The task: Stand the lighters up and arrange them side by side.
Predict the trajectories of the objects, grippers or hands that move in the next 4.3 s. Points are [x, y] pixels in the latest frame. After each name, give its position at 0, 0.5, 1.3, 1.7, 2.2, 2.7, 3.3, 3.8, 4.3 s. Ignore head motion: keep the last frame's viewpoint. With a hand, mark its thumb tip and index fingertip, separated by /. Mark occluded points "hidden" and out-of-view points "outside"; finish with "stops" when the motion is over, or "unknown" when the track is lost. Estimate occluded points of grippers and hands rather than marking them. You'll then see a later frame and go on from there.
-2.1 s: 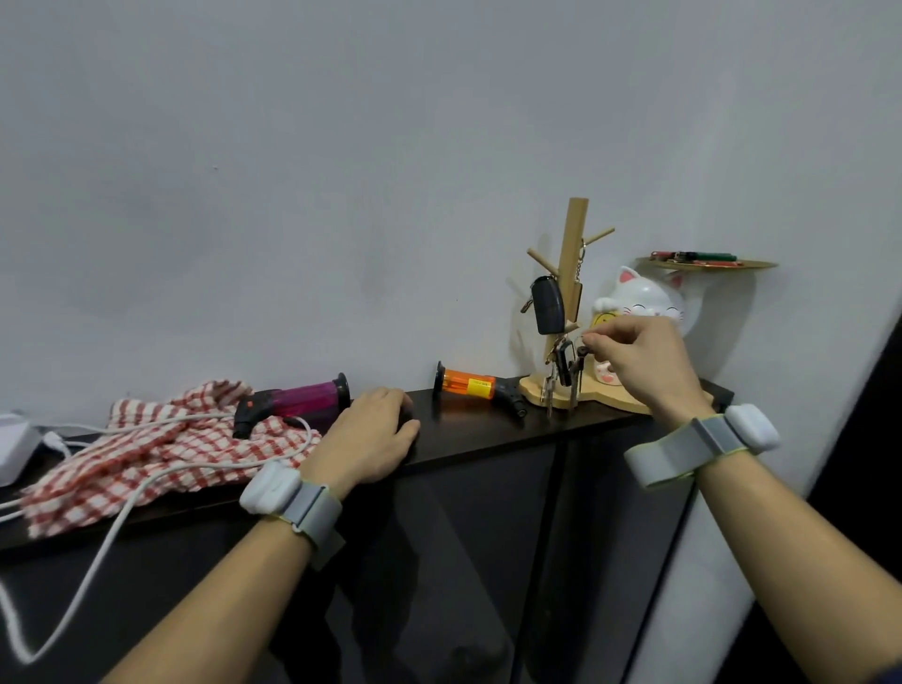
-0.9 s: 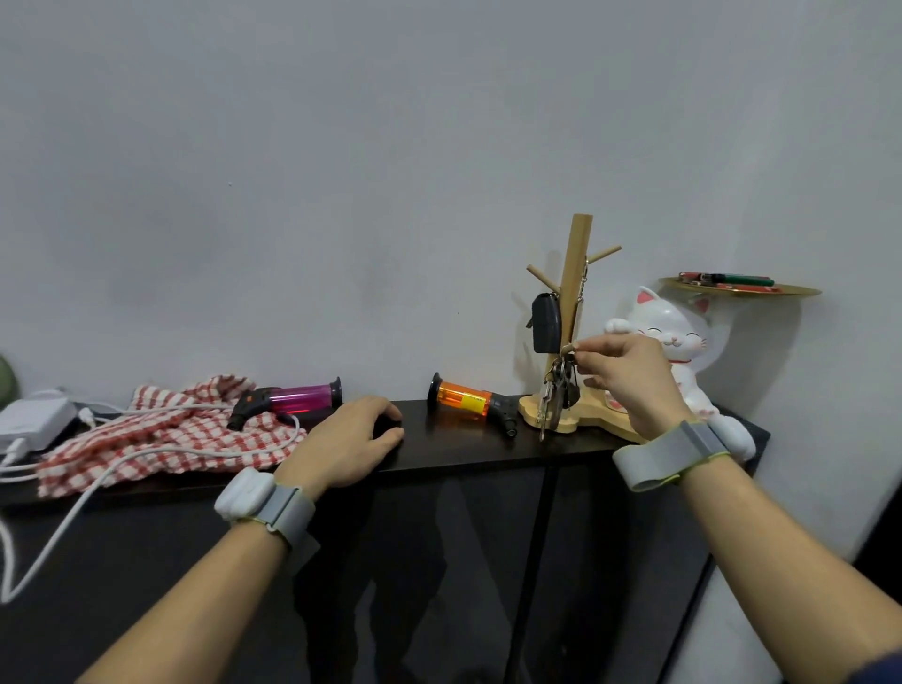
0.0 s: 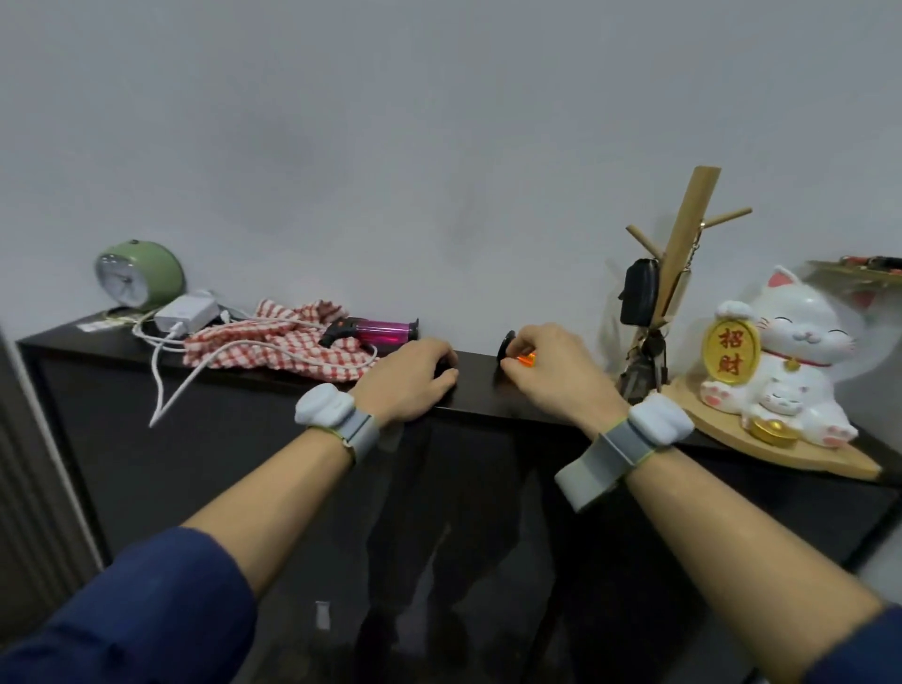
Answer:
purple torch lighter: [372, 333] [392, 334] [419, 312] [444, 320] [445, 319] [446, 317] [462, 316] [488, 321] [489, 320]
orange torch lighter: [526, 360] [537, 359] [515, 342] [511, 352] [524, 323] [520, 334] [515, 326] [523, 326] [527, 327]
left hand: [455, 369]/[454, 364] [379, 336]/[385, 309] [406, 315]/[414, 293] [443, 321]/[453, 284] [444, 316]/[463, 269] [454, 334]/[434, 321] [470, 344]/[448, 332] [487, 359]/[470, 340] [488, 357]/[472, 343]
right hand: [508, 358]/[508, 357] [542, 371]/[546, 352] [541, 333]/[521, 329] [526, 323]/[523, 338] [507, 341]/[499, 337] [527, 340]/[577, 271] [500, 347]/[519, 329] [509, 358]/[524, 348] [516, 359]/[528, 348]

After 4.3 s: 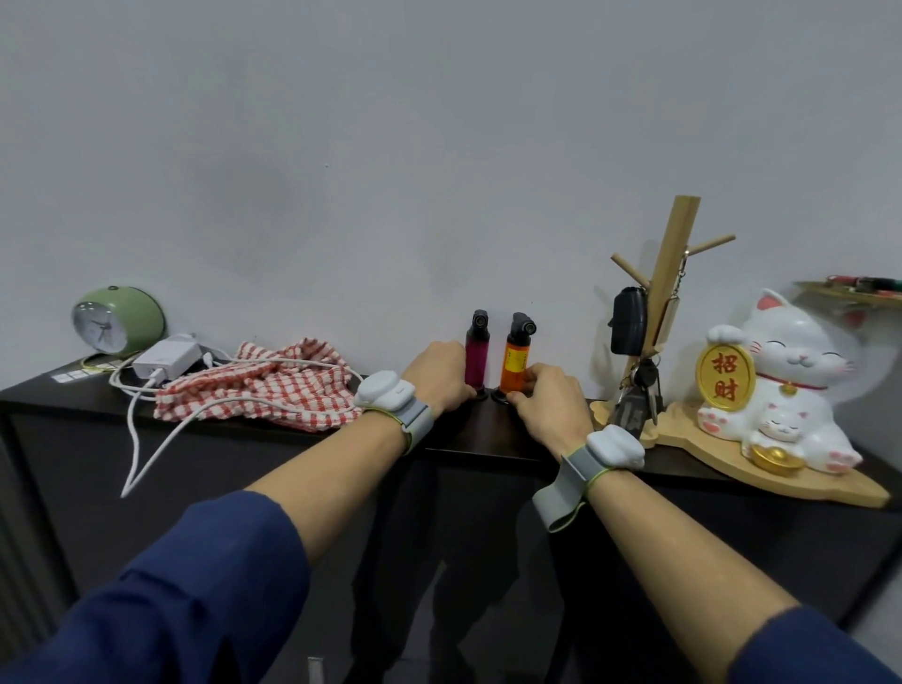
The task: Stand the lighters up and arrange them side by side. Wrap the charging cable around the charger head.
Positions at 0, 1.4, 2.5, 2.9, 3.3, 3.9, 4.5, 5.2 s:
white charger with cable: [166, 360] [192, 362] [80, 247] [157, 297] [283, 386] [447, 381] [454, 396] [484, 360]
left hand: [477, 390]/[460, 375] [189, 368]/[170, 337] [89, 275]/[66, 210] [166, 334]/[141, 247] [309, 455]/[267, 368] [461, 434]/[431, 366] [478, 443]/[455, 370] [511, 418]/[478, 335]
right hand: [507, 391]/[518, 378] [322, 362]/[321, 358] [265, 387]/[278, 402] [274, 375]/[290, 367] [407, 347]/[342, 417] [657, 457]/[661, 496] [523, 523]/[556, 419] [522, 445]/[504, 447]

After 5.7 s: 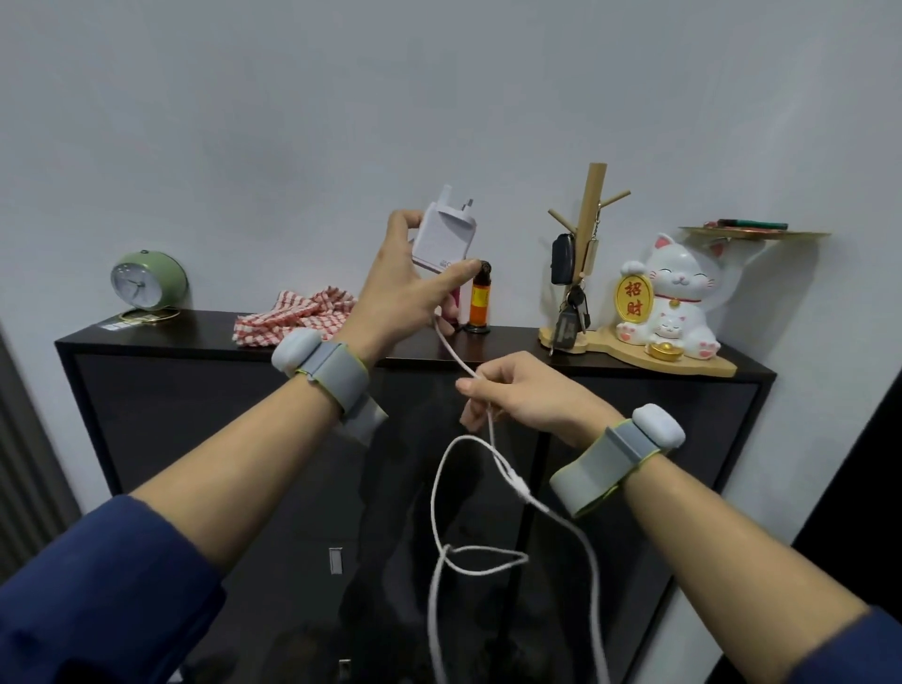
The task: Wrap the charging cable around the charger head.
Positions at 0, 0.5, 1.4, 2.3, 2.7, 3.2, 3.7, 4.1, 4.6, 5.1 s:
white charger with cable: [443, 237] [422, 230] [445, 309] [447, 342] [449, 352] [449, 373] [464, 337] [472, 343] [491, 333] [493, 307]
left hand: [479, 259]/[437, 225] [450, 256]/[416, 207] [445, 315]/[443, 299] [440, 343]/[453, 325] [444, 367]/[449, 342] [444, 381]/[448, 362] [449, 345]/[469, 331] [458, 347]/[479, 335] [473, 335]/[494, 325] [482, 310]/[491, 297]
right hand: [456, 380]/[468, 412] [493, 393]/[506, 415] [470, 387]/[471, 374] [481, 334]/[472, 332] [477, 341]/[477, 343] [482, 342]/[480, 349] [489, 299]/[473, 307] [500, 320]/[481, 316] [515, 325]/[508, 323] [510, 339]/[496, 328]

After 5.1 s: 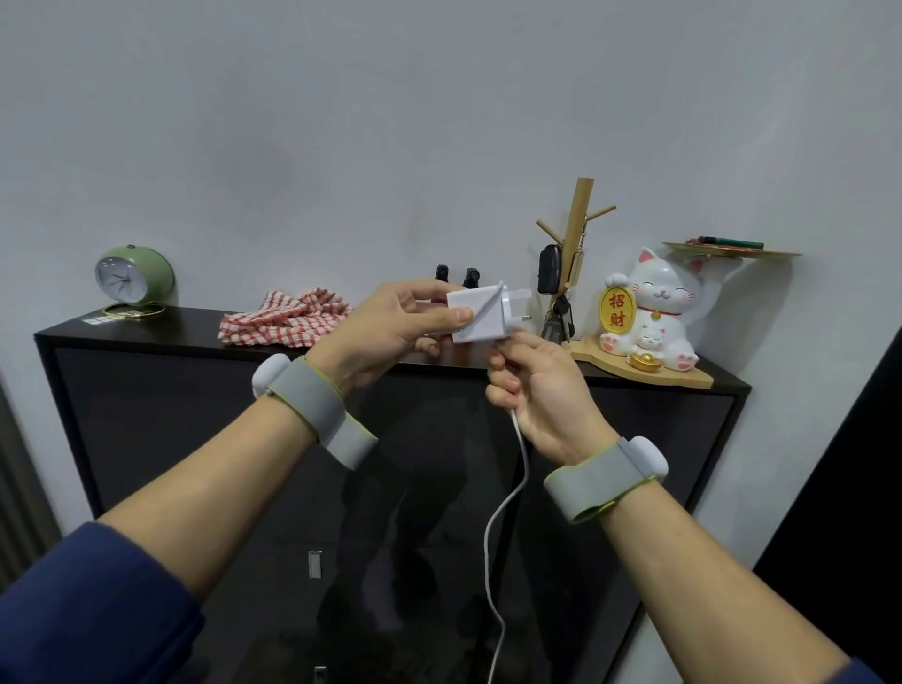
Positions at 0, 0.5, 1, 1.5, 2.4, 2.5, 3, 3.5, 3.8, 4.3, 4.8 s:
white charger with cable: [479, 313] [469, 346] [465, 366] [472, 380] [481, 339] [483, 323] [478, 312] [465, 370] [485, 401] [516, 384] [525, 332]
left hand: [468, 316]/[477, 303] [466, 345]/[464, 326] [465, 366]/[466, 347] [459, 374]/[473, 367] [467, 342]/[480, 331] [469, 326]/[484, 316] [468, 315]/[470, 301] [465, 370]/[469, 349] [484, 398]/[496, 380] [505, 376]/[519, 361] [512, 329]/[524, 319]
right hand: [494, 345]/[481, 333] [471, 387]/[465, 402] [492, 354]/[494, 370] [505, 341]/[495, 337] [515, 315]/[503, 313] [501, 319]/[496, 308] [481, 356]/[466, 372] [495, 366]/[497, 380] [508, 366]/[509, 364] [535, 345]/[523, 343] [530, 361]/[511, 350]

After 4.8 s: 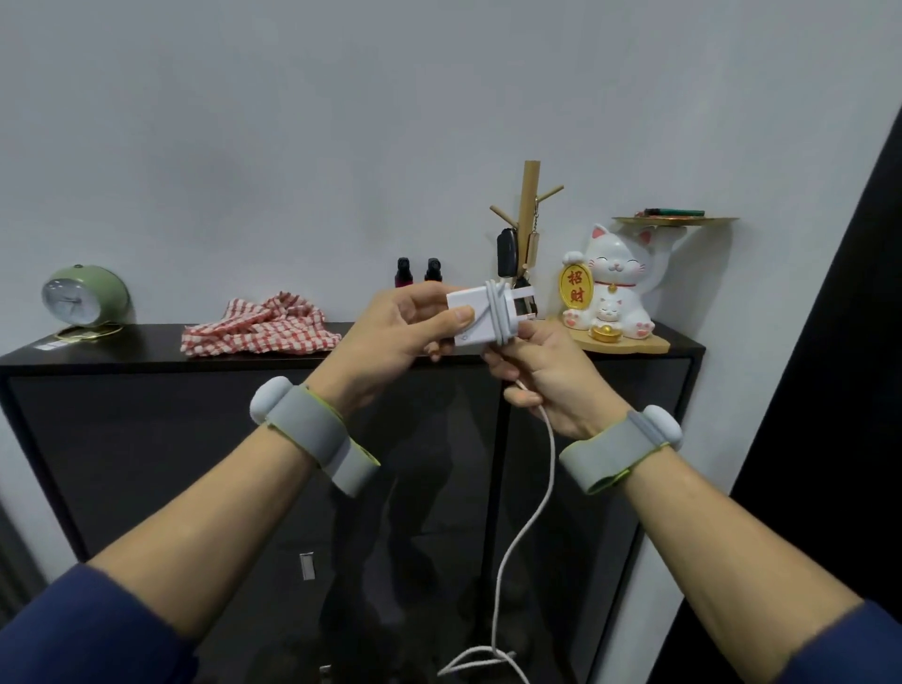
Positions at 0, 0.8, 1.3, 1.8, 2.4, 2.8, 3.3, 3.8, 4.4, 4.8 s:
white charger with cable: [482, 315] [452, 326] [472, 331] [505, 281] [467, 248] [409, 280] [347, 307] [330, 317] [320, 286] [318, 286]
left hand: [468, 312]/[479, 302] [449, 329]/[442, 309] [471, 330]/[471, 327] [489, 280]/[501, 267] [455, 249]/[454, 239] [405, 285]/[404, 268] [344, 307]/[351, 296] [313, 313]/[333, 301] [300, 281]/[318, 275] [299, 280]/[307, 279]
right hand: [491, 341]/[472, 333] [477, 351]/[477, 363] [496, 289]/[490, 291] [508, 275]/[493, 276] [475, 290]/[456, 294] [425, 311]/[429, 330] [363, 263]/[372, 269] [325, 282]/[357, 299] [340, 300]/[322, 308] [324, 312]/[312, 312]

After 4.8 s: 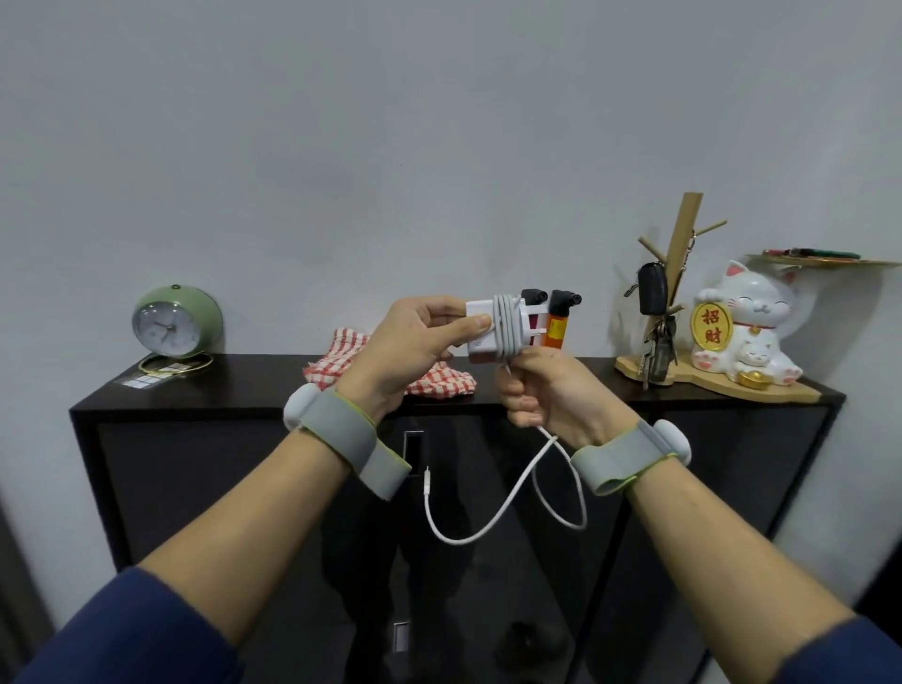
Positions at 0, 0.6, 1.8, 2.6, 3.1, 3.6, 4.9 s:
white charger with cable: [498, 326] [514, 328] [610, 312] [582, 329] [584, 379] [614, 406] [565, 343]
left hand: [484, 319]/[486, 317] [510, 329]/[503, 305] [617, 311]/[604, 301] [578, 330]/[567, 309] [591, 379]/[571, 359] [613, 399]/[608, 377] [555, 347]/[552, 331]
right hand: [500, 355]/[479, 354] [534, 376]/[522, 395] [599, 331]/[601, 323] [576, 377]/[562, 385] [624, 390]/[625, 405] [630, 347]/[624, 347] [561, 392]/[552, 396]

